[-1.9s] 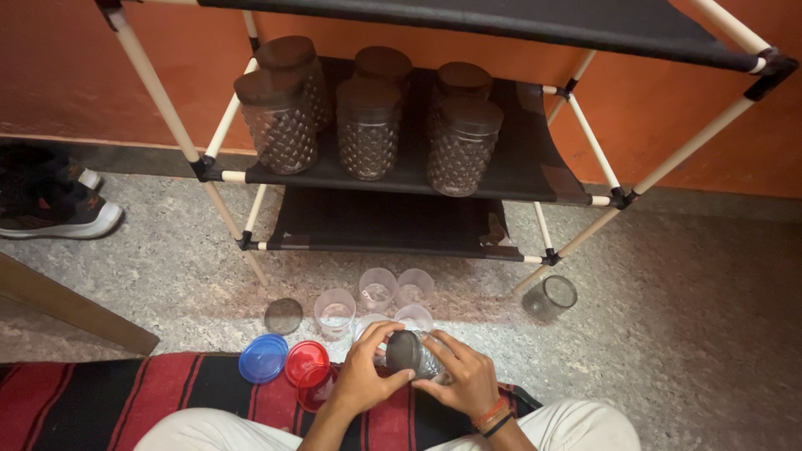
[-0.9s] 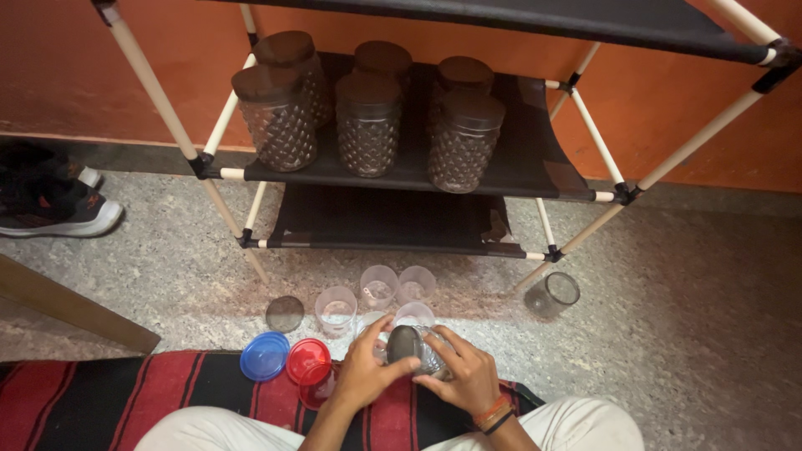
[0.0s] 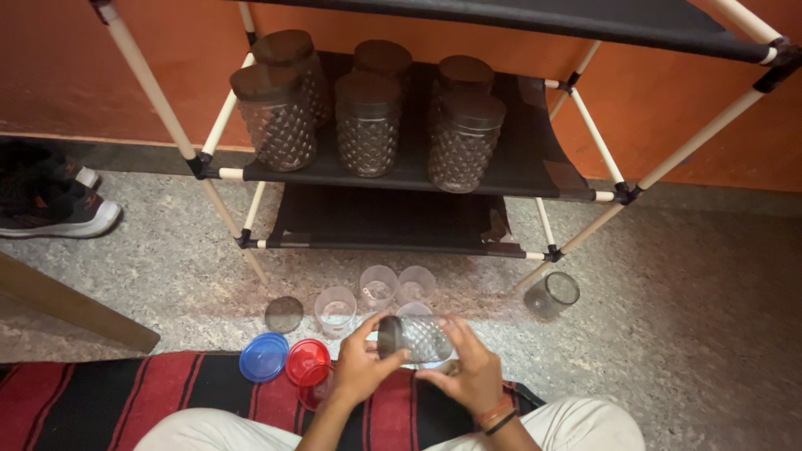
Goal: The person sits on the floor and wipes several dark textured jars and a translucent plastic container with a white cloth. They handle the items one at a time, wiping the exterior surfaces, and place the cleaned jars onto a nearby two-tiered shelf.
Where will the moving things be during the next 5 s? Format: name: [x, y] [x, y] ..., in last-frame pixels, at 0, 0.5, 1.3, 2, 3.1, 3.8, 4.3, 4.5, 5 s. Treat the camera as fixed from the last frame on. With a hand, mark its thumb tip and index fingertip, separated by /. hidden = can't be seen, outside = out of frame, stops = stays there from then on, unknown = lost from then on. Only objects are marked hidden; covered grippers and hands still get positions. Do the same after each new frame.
dark textured jar: [420, 340] [421, 339] [424, 343] [432, 346] [408, 366] [409, 376] [383, 359] [400, 374] [379, 346]
dark round jar lid: [388, 338] [390, 334] [393, 339] [397, 341] [420, 346] [411, 339] [388, 331] [393, 334] [380, 318]
white cloth: [449, 368] [448, 372] [455, 370] [464, 376] [446, 363] [433, 351] [400, 358] [412, 349] [392, 363]
left hand: [407, 354]/[389, 314] [390, 329]/[394, 313] [394, 341]/[390, 316] [406, 364]/[402, 312] [434, 375]/[410, 323] [408, 348]/[412, 331] [386, 340]/[384, 324] [402, 345]/[402, 330] [376, 324]/[368, 304]
right hand: [418, 376]/[443, 317] [425, 371]/[445, 317] [426, 373]/[447, 318] [437, 374]/[447, 324] [465, 337]/[440, 321] [419, 386]/[442, 326] [386, 420]/[400, 351] [408, 396]/[421, 331] [376, 426]/[385, 361]

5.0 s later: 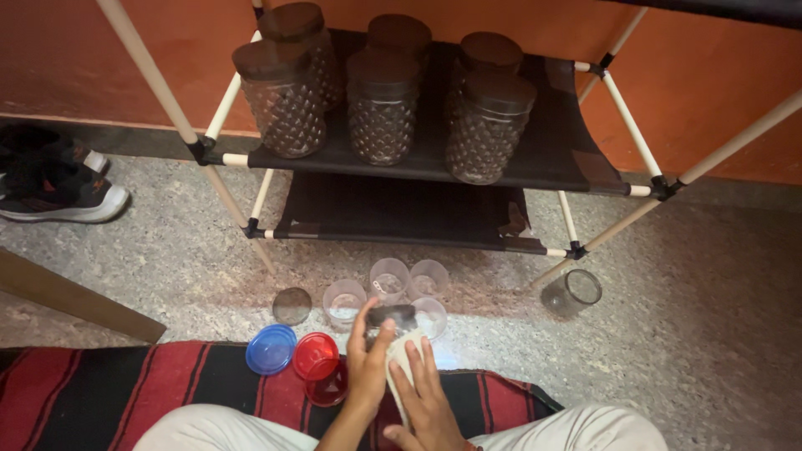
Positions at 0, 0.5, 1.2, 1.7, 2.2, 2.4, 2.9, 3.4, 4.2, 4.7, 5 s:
dark textured jar: [390, 345] [424, 371] [438, 383] [418, 353] [429, 360] [405, 350] [439, 370] [436, 367] [450, 375] [427, 358] [434, 373]
dark round jar lid: [391, 316] [427, 337] [445, 351] [431, 328] [438, 336] [403, 314] [444, 335] [441, 330] [463, 348] [434, 339] [435, 343]
white cloth: [402, 363] [453, 378] [468, 368] [446, 359] [446, 320] [434, 369] [447, 318] [461, 386] [450, 321] [441, 328] [435, 341]
left hand: [387, 322]/[379, 301] [439, 376]/[408, 320] [451, 385]/[426, 332] [439, 370]/[390, 319] [454, 385]/[404, 332] [416, 351]/[382, 319] [453, 387]/[425, 332] [436, 373]/[421, 324] [458, 407]/[441, 334] [438, 385]/[416, 315] [440, 395]/[430, 328]
right hand: [385, 428]/[395, 361] [459, 363]/[460, 323] [495, 354]/[461, 323] [461, 376]/[443, 338] [488, 359]/[454, 323] [460, 377]/[432, 331] [496, 348]/[447, 328] [485, 356]/[438, 341] [509, 344]/[459, 327] [472, 352]/[445, 337] [471, 366]/[445, 347]

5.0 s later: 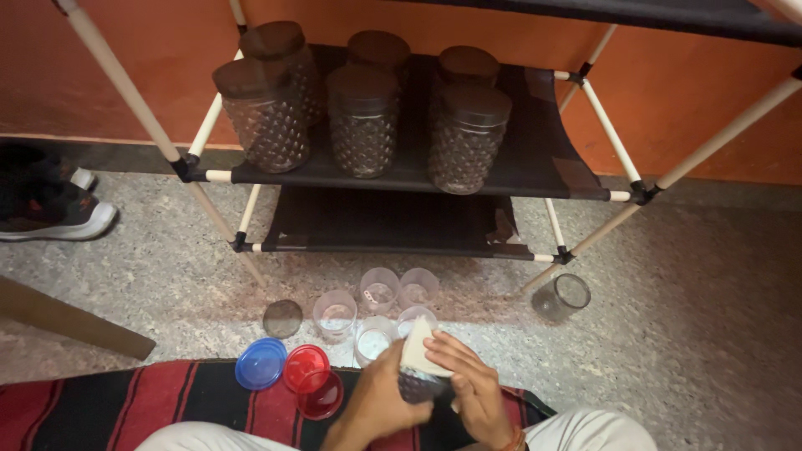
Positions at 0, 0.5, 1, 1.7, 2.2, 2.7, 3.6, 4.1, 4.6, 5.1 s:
dark textured jar: [421, 380] [421, 379] [417, 375] [418, 365] [420, 370] [417, 366] [401, 370] [425, 362] [592, 206] [536, 96]
dark round jar lid: [421, 349] [423, 356] [425, 363] [426, 354] [429, 358] [425, 353] [432, 344] [436, 339] [626, 183] [544, 64]
white cloth: [421, 347] [422, 348] [422, 343] [434, 335] [434, 335] [434, 337] [407, 342] [455, 344] [670, 186] [578, 68]
left hand: [427, 401]/[417, 334] [427, 401]/[418, 332] [425, 400]/[412, 329] [426, 396]/[410, 325] [428, 399]/[412, 328] [423, 393]/[412, 326] [420, 382]/[404, 320] [433, 387]/[410, 317] [417, 360]/[383, 306] [410, 357]/[379, 304]
right hand: [457, 371]/[431, 353] [458, 371]/[433, 355] [458, 364]/[432, 352] [462, 359]/[440, 344] [462, 361]/[441, 343] [457, 367]/[440, 347] [430, 375]/[420, 351] [421, 379]/[450, 333] [568, 213]/[684, 158] [530, 91]/[583, 61]

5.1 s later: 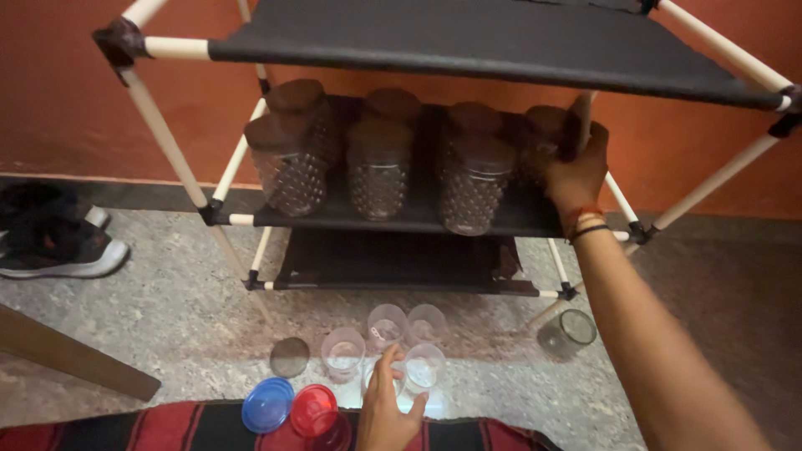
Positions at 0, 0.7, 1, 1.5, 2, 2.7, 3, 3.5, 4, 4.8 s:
white cloth: [579, 125] [619, 284] [550, 336] [551, 341] [526, 353] [481, 398] [469, 409] [459, 401] [467, 388] [461, 399]
dark textured jar: [566, 335] [566, 335] [566, 335] [573, 339] [557, 358] [457, 392] [450, 405] [440, 385] [442, 380] [441, 396]
dark round jar lid: [289, 356] [289, 356] [289, 356] [292, 350] [301, 349] [393, 374] [403, 380] [392, 366] [400, 364] [409, 378]
left hand: [423, 397]/[393, 343] [422, 397]/[388, 343] [414, 389]/[402, 359] [299, 353]/[294, 350] [311, 367]/[302, 363] [402, 396]/[381, 358] [418, 399]/[399, 359] [417, 383]/[380, 344] [419, 392]/[394, 340] [421, 405]/[411, 345]
right hand: [536, 145]/[583, 120] [587, 290]/[632, 282] [547, 348]/[555, 335] [558, 351]/[566, 332] [524, 361]/[542, 345] [483, 391]/[486, 384] [468, 396]/[478, 364] [447, 410]/[466, 350] [447, 406]/[457, 358] [453, 418]/[446, 372]

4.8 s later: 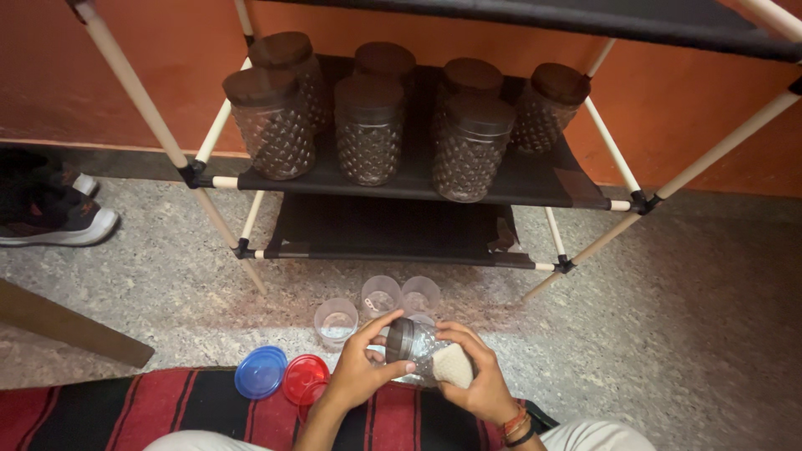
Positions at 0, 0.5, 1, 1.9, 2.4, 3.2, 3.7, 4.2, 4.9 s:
white cloth: [452, 365] [449, 369] [451, 369] [467, 358] [465, 367] [471, 358] stops
left hand: [412, 370]/[403, 312] [411, 366]/[401, 316] [410, 376]/[404, 316] [401, 358]/[398, 313] [388, 336]/[398, 353] [410, 381]/[416, 322] [406, 357]/[401, 320] [400, 353]/[404, 331] [414, 384]/[416, 314]
right hand: [444, 383]/[438, 338] [446, 385]/[437, 345] [444, 382]/[441, 340] [445, 373]/[457, 323] [441, 387]/[450, 335] [455, 359]/[459, 322] [447, 374]/[457, 327] [446, 379]/[455, 331] [461, 344]/[455, 324]

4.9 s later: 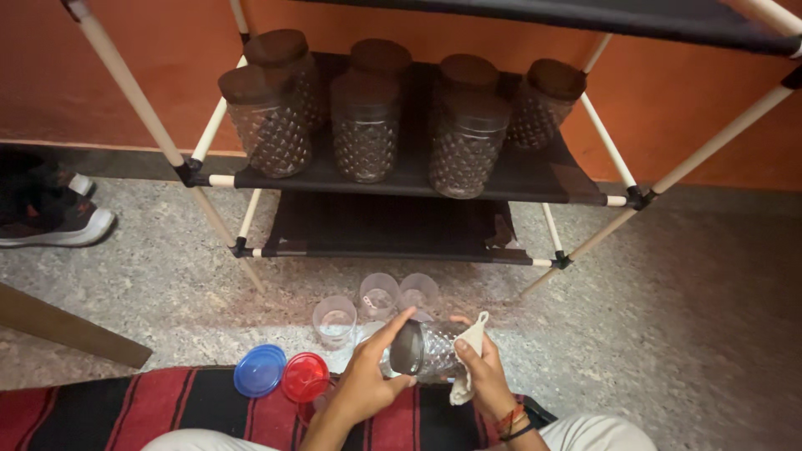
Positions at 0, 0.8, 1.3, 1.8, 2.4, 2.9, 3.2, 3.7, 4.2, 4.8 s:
white cloth: [469, 353] [471, 359] [470, 357] [469, 355] [493, 321] [423, 328] [443, 360] [421, 335] [441, 348] [460, 360]
dark textured jar: [435, 350] [438, 350] [438, 351] [436, 355] [428, 343] [407, 353] [430, 377] [407, 354] [451, 378] [437, 339]
dark round jar lid: [406, 347] [404, 352] [406, 353] [409, 357] [397, 347] [401, 358] [428, 385] [403, 357] [406, 361] [409, 365]
left hand: [412, 380]/[414, 311] [415, 385]/[406, 316] [418, 390]/[409, 322] [421, 394]/[424, 334] [424, 368]/[398, 315] [429, 374]/[405, 321] [433, 417]/[438, 353] [429, 370]/[404, 326] [438, 396]/[451, 360] [441, 384]/[422, 340]
right hand: [460, 339]/[453, 319] [444, 366]/[460, 323] [447, 356]/[458, 323] [460, 337]/[447, 323] [490, 326]/[501, 311] [423, 376]/[426, 329] [443, 352]/[431, 337] [425, 386]/[426, 331] [466, 332]/[447, 347] [475, 327]/[429, 322]

